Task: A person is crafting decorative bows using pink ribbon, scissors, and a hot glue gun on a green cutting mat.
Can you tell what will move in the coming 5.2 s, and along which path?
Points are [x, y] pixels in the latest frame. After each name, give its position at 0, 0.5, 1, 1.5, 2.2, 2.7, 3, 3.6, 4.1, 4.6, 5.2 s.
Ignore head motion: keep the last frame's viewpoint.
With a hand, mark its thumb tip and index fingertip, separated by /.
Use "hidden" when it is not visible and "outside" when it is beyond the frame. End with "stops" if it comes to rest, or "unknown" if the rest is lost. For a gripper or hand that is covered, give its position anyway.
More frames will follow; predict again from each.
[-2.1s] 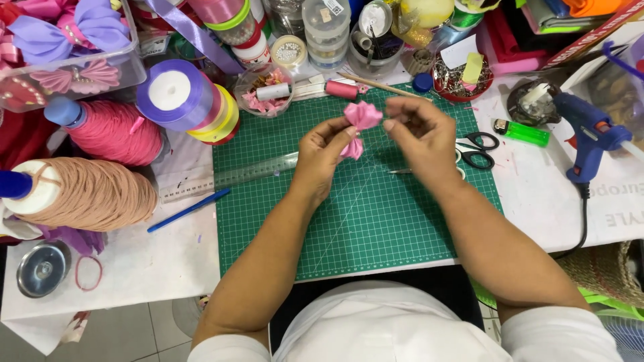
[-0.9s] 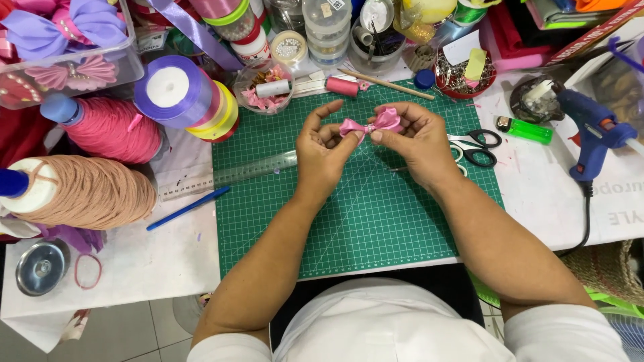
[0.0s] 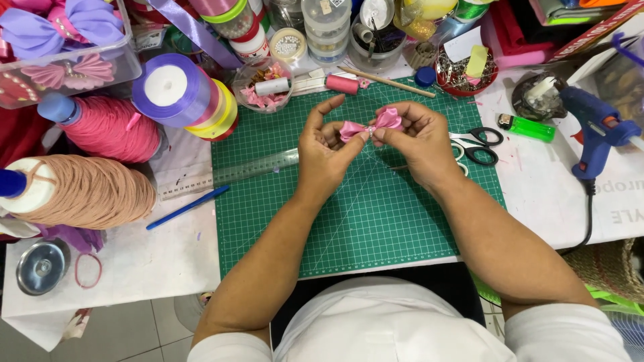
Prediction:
pink satin ribbon bow: [370, 129] [370, 128] [373, 128] [374, 129] [365, 124] [333, 110] [339, 112] [339, 111] [358, 122] [360, 122] [369, 128]
small white-handled scissors: [453, 158] [453, 158] [453, 158] [453, 158] [453, 158] [406, 177] [439, 166] [403, 169] stops
left hand: [367, 136]/[342, 99] [366, 138]/[340, 97] [368, 138]/[334, 91] [369, 137]/[330, 87] [362, 131]/[335, 98] [326, 114]/[313, 100] [332, 116]/[318, 101] [332, 117]/[317, 100] [350, 128]/[334, 106] [349, 127]/[335, 107] [360, 133]/[333, 104]
right hand: [370, 133]/[377, 113] [370, 134]/[377, 113] [371, 136]/[379, 109] [369, 137]/[379, 110] [376, 121]/[383, 104] [412, 174]/[409, 169] [414, 140]/[411, 129] [433, 144]/[430, 138] [400, 117]/[400, 100] [414, 94]/[398, 92] [363, 140]/[367, 117]

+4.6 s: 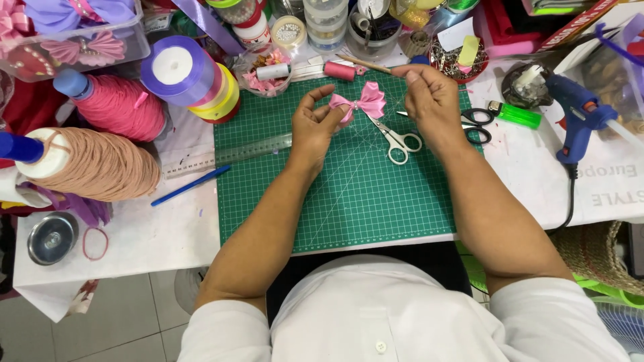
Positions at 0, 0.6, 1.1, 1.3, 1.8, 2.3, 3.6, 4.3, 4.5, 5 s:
pink satin ribbon bow: [357, 104] [365, 108] [372, 106] [371, 109] [347, 102] [358, 104] [368, 99] [363, 105] [354, 99] [352, 98]
left hand: [347, 108]/[334, 89] [357, 113]/[332, 85] [364, 116]/[336, 88] [372, 118]/[338, 84] [343, 102]/[313, 84] [356, 110]/[325, 84] [356, 108]/[328, 84] [360, 110]/[328, 83] [349, 103]/[318, 80] [345, 100]/[315, 80]
right hand: [409, 74]/[393, 73] [359, 118]/[364, 97] [367, 106]/[371, 98] [368, 107]/[369, 103] [392, 90]/[389, 88] [366, 103]/[366, 87] [370, 103]/[370, 97] [364, 109]/[366, 103] [368, 109]/[372, 88] [417, 69]/[393, 87]

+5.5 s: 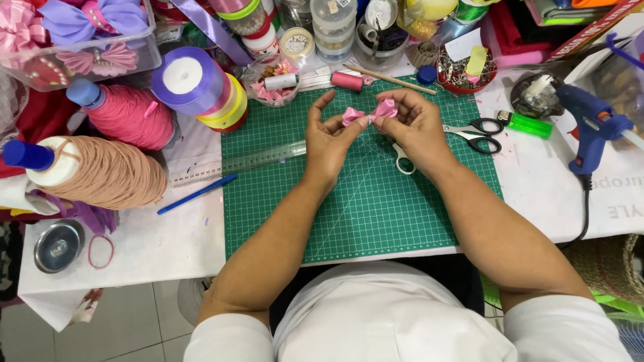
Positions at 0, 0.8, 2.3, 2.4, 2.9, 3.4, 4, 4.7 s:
pink satin ribbon bow: [369, 117] [359, 110] [372, 119] [372, 119] [355, 104] outside outside outside
small white-handled scissors: [402, 158] [402, 158] [402, 158] [402, 158] [402, 158] [402, 158] [402, 158] [415, 144]
clear ruler: [252, 160] [252, 160] [252, 160] [252, 160] [252, 160] [252, 160] [252, 160] [288, 155]
left hand: [367, 121]/[332, 93] [356, 116]/[322, 92] [369, 125]/[342, 94] [369, 125]/[341, 94] [356, 110]/[343, 101] outside outside [366, 186]/[350, 150]
right hand: [374, 120]/[377, 94] [388, 101]/[390, 106] [371, 127]/[377, 101] [371, 127]/[378, 100] [383, 116]/[389, 87] [382, 112]/[381, 93] [407, 100]/[408, 85] [425, 157]/[425, 145]

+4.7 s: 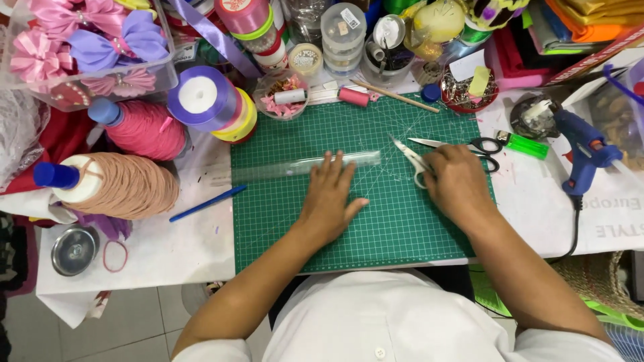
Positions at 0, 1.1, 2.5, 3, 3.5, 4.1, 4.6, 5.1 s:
small white-handled scissors: [417, 163] [436, 136] stops
clear ruler: [294, 168] [444, 118] hidden hidden hidden hidden hidden hidden
blue pen: [208, 203] [289, 198] [383, 173] [385, 174] [380, 172] [373, 168] stops
wooden stick: [395, 97] [395, 97] [395, 97] [395, 97] [395, 97] [421, 102] outside outside
left hand: [368, 201]/[354, 166] [293, 203]/[291, 201] [379, 179]/[384, 167] [378, 179]/[383, 169] [377, 176]/[382, 166] [356, 157]/[362, 153] [343, 170]/[356, 164] [347, 178]/[361, 170]
right hand: [426, 173]/[426, 162] [453, 192]/[468, 151] unknown

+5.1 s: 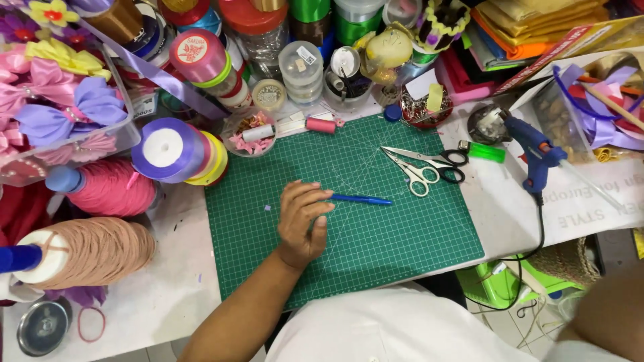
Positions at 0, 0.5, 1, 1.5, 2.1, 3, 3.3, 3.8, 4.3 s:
small pink thread spool: [321, 126] [307, 120] [343, 68] [346, 76] stops
small white thread spool: [258, 133] [258, 133] [258, 133] [258, 133] [258, 133] [247, 131] [271, 70] [337, 72] [337, 78]
tiny pink ribbon flower: [340, 123] [340, 123] [340, 123] [337, 123] [252, 128] hidden hidden hidden hidden
left hand: [323, 218]/[335, 207] [309, 212]/[321, 201] [310, 215]/[322, 206] [297, 204]/[310, 194] [253, 172]/[246, 156] [258, 169]/[241, 152] [257, 173]/[243, 155] [254, 173]/[240, 155] [273, 165]/[264, 148]
right hand: [535, 165]/[518, 156] [315, 129]/[310, 122] [349, 75]/[347, 67] [338, 114]/[333, 117] [257, 134]/[251, 136] [259, 135]/[253, 127] [276, 83]/[267, 64] [342, 79]/[341, 67] [279, 101]/[274, 99]

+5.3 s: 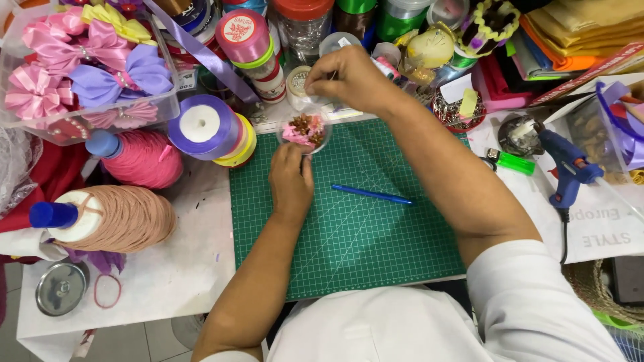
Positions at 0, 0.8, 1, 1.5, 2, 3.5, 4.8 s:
small white-handled scissors: [461, 176] [461, 176] [461, 176] [461, 176] [461, 176] [461, 176] [428, 203]
black-handled scissors: [487, 165] [487, 165] [487, 165] [487, 165] [487, 165] [487, 165] [427, 184]
blue pen: [372, 194] [372, 194] [372, 194] [372, 194] [372, 194] [372, 194] [398, 169]
left hand: [306, 157]/[309, 151] [318, 160]/[316, 146] [351, 174]/[350, 149] [287, 209]/[284, 203] unknown
right hand: [306, 91]/[305, 90] [407, 120]/[405, 119] [390, 153]/[384, 150] [381, 213]/[369, 190] [461, 112]/[463, 106] [461, 25]/[474, 10] [400, 200]/[402, 183]

